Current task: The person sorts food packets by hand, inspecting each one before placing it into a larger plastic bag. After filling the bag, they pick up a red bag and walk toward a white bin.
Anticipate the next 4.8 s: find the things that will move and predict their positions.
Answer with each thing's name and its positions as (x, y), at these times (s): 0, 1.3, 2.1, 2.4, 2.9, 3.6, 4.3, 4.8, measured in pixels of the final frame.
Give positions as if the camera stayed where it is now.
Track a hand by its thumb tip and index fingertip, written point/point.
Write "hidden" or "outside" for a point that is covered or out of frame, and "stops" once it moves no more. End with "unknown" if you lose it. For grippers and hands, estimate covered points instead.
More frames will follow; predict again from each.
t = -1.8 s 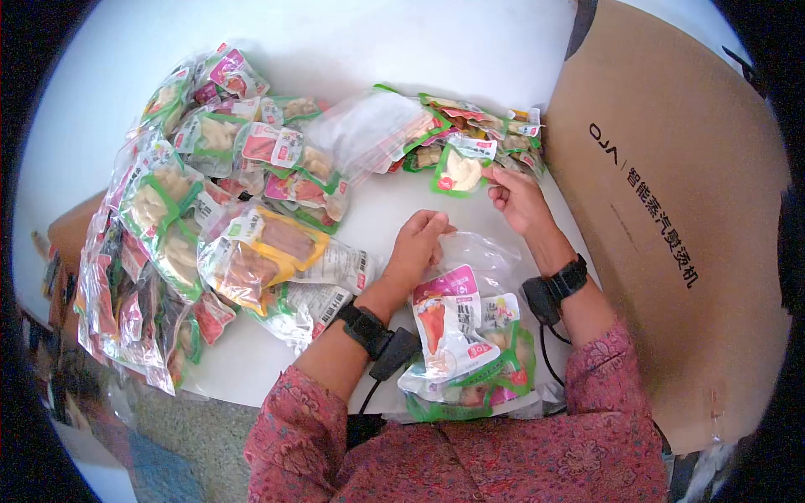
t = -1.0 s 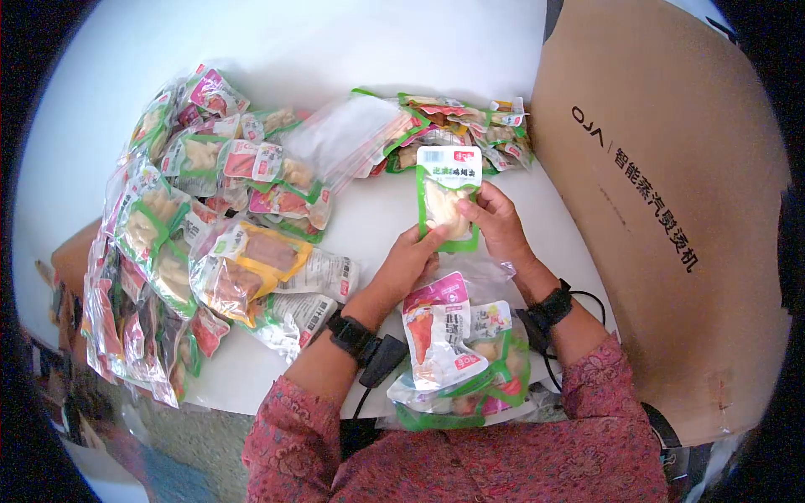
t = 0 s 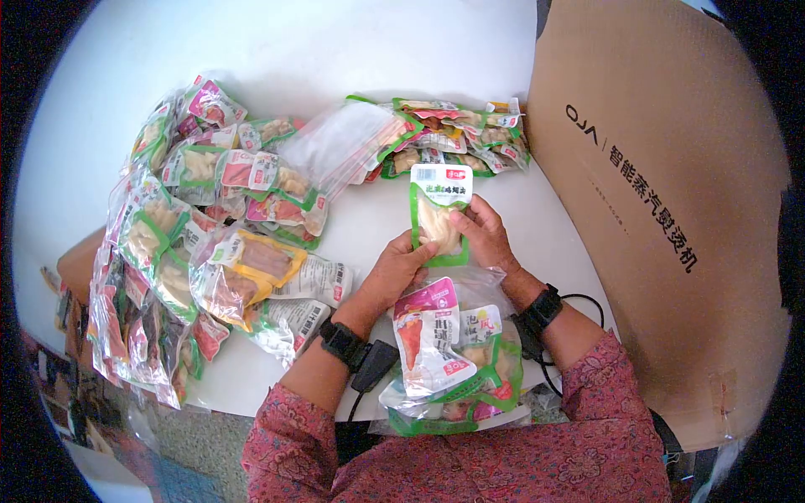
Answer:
left hand: (436, 244)/(442, 238) (423, 232)/(434, 236) (429, 236)/(436, 235) (439, 249)/(438, 234) (437, 253)/(437, 235) (433, 250)/(435, 232) (432, 259)/(442, 219) (421, 235)/(422, 230)

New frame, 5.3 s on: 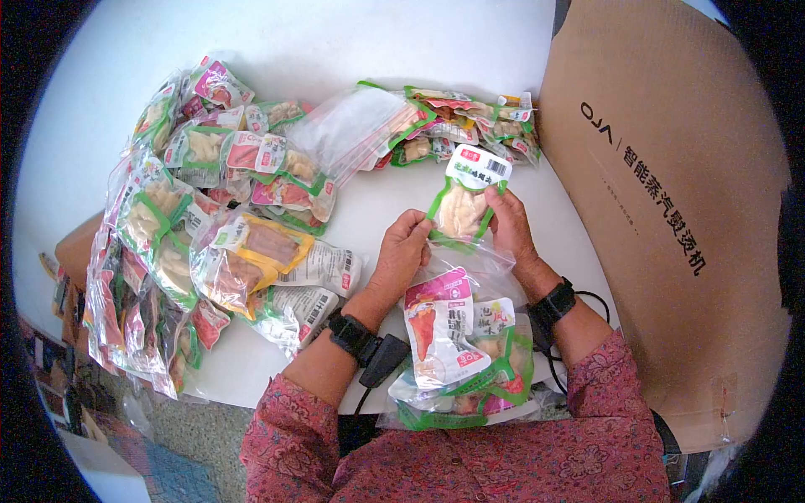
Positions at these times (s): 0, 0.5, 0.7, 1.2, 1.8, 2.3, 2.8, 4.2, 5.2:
green-edged chicken wing tip packet: (468, 196) (471, 198) (485, 191) (468, 239) (489, 316) stops
small green pickled-pepper snack packet: hidden hidden hidden hidden hidden (420, 152) (410, 150) (463, 222) (471, 232)
left hand: (430, 222)/(434, 228) (434, 224)/(438, 229) (438, 221)/(434, 212) (453, 222)/(447, 218) (463, 215)/(453, 214) (449, 231)/(445, 235) (434, 222)/(442, 219) (455, 239)/(449, 191) (456, 231)/(458, 227)
right hand: (492, 187)/(474, 192) (495, 184)/(482, 187) (507, 179)/(501, 174) (478, 204)/(464, 188) (486, 284)/(469, 274) (484, 199)/(474, 200) (435, 162)/(428, 146) (474, 205)/(456, 210) (485, 200)/(471, 210)

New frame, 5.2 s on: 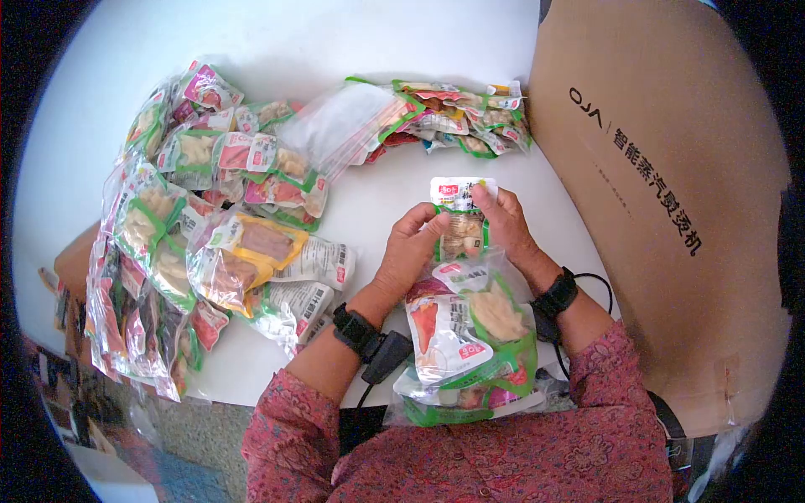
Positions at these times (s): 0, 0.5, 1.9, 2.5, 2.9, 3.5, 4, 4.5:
small green pickled-pepper snack packet: (462, 220) (479, 206) (457, 223) stops
left hand: (448, 220)/(449, 216) (457, 235)/(457, 227) (433, 209)/(440, 218) stops
right hand: (474, 188)/(462, 198) (497, 173)/(488, 182) (474, 191)/(463, 212) (475, 191)/(464, 211) (474, 191)/(465, 213) (476, 190)/(463, 210) (474, 192)/(462, 211) (474, 191)/(462, 203)

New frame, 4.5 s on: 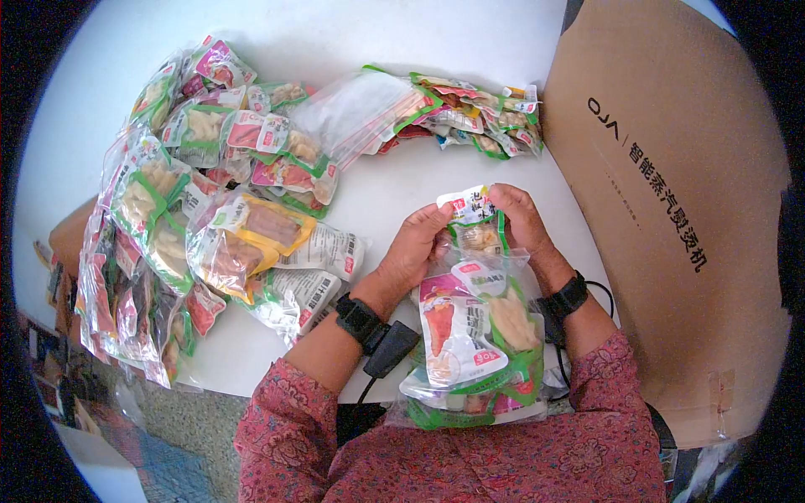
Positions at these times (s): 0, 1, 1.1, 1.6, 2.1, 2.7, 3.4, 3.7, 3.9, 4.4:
green-edged chicken wing tip packet: (504, 311) (586, 344) (606, 353) (610, 309) (587, 334) (545, 410) (516, 350) (502, 323) (495, 304) (495, 304)
clear zip bag of snack packets: (479, 341) (608, 340) (639, 342) (628, 326) (611, 360) (580, 392) (506, 330) (484, 311) (472, 301) (464, 295)
small green pickled-pepper snack packet: (474, 221) (563, 152) (597, 143) (671, 173) (579, 113) (492, 352) (479, 304) (461, 283) (443, 275) (443, 275)
left hand: (450, 205)/(461, 214) (587, 216)/(580, 214) (616, 223)/(610, 217) (573, 268)/(573, 266) (546, 231)/(551, 215) (569, 212)/(557, 207) (496, 185)/(492, 188) (480, 221)/(476, 223) (468, 228)/(464, 235) (443, 213)/(444, 221)
right hand: (491, 190)/(477, 201) (586, 133)/(556, 138) (620, 123)/(588, 121) (658, 157)/(645, 154) (572, 94)/(552, 86) (515, 332)/(480, 309) (500, 242)/(486, 221) (481, 229)/(476, 225) (499, 169)/(487, 171) (450, 104)/(454, 65)

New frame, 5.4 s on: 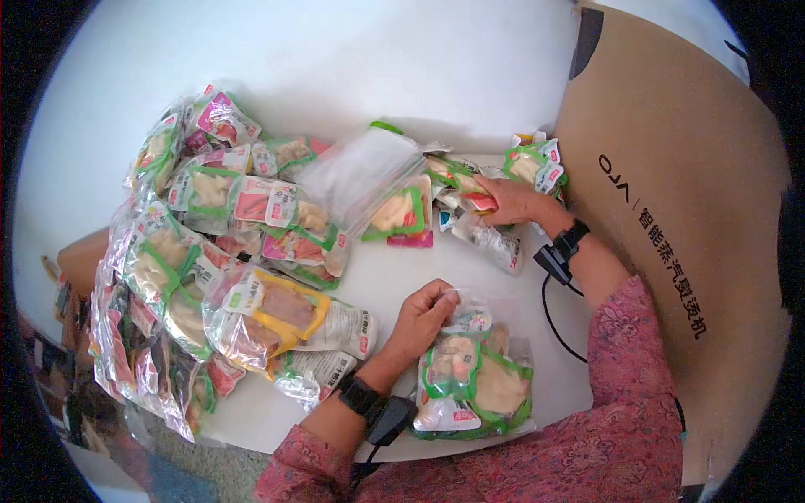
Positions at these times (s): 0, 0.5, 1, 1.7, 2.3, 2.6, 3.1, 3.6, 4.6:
clear zip bag of snack packets: (474, 371) (482, 369) (477, 369) (473, 373) (488, 372) (483, 375) (492, 373) (479, 374) (484, 370)
stack of empty clear zip bags: (358, 174) (351, 181) (281, 150) (328, 165) stops
green-edged packet of pale food: (398, 211) (398, 211) (398, 211) (398, 211) (398, 211) (398, 211) (398, 211) (398, 211) (403, 284)
white-backed snack packet: hidden hidden (336, 220) (336, 220) (336, 220) (336, 220) (336, 220) (370, 207) (423, 205)
small green-edged snack packet: (387, 128) (387, 128) (387, 128) (387, 128) (387, 128) (368, 136) (429, 169) (432, 176) hidden
silver-backed snack packet: (491, 241) (472, 252) hidden hidden hidden hidden hidden hidden hidden
right hand: (483, 224)/(482, 179) (392, 197)/(397, 176) (269, 146)/(268, 139) (374, 178)/(383, 159) (411, 167)/(404, 152) (379, 135)/(373, 118) (447, 172)/(445, 170) (375, 261)/(367, 242) (413, 275)/(407, 259)

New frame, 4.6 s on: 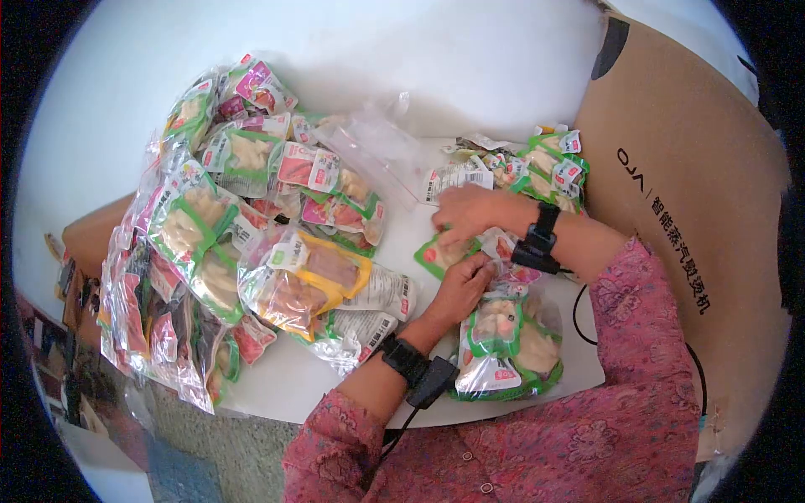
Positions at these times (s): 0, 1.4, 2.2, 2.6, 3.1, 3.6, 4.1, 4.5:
clear zip bag of snack packets: (507, 343) (379, 195) (371, 190) stops
small green pickled-pepper snack packet: (496, 322) (399, 192) (388, 197) stops
left hand: (492, 267)/(489, 279) (356, 109)/(348, 111) (377, 410)/(394, 393) (299, 381)/(299, 369) (294, 391)/(301, 373) (288, 380)/(303, 366) stops
right hand: (450, 245)/(442, 231) (547, 231)/(539, 233) (538, 251)/(534, 260) (512, 327)/(510, 307) (516, 342)/(509, 314) (520, 340)/(506, 312) (510, 333)/(496, 304) (517, 337)/(502, 301)

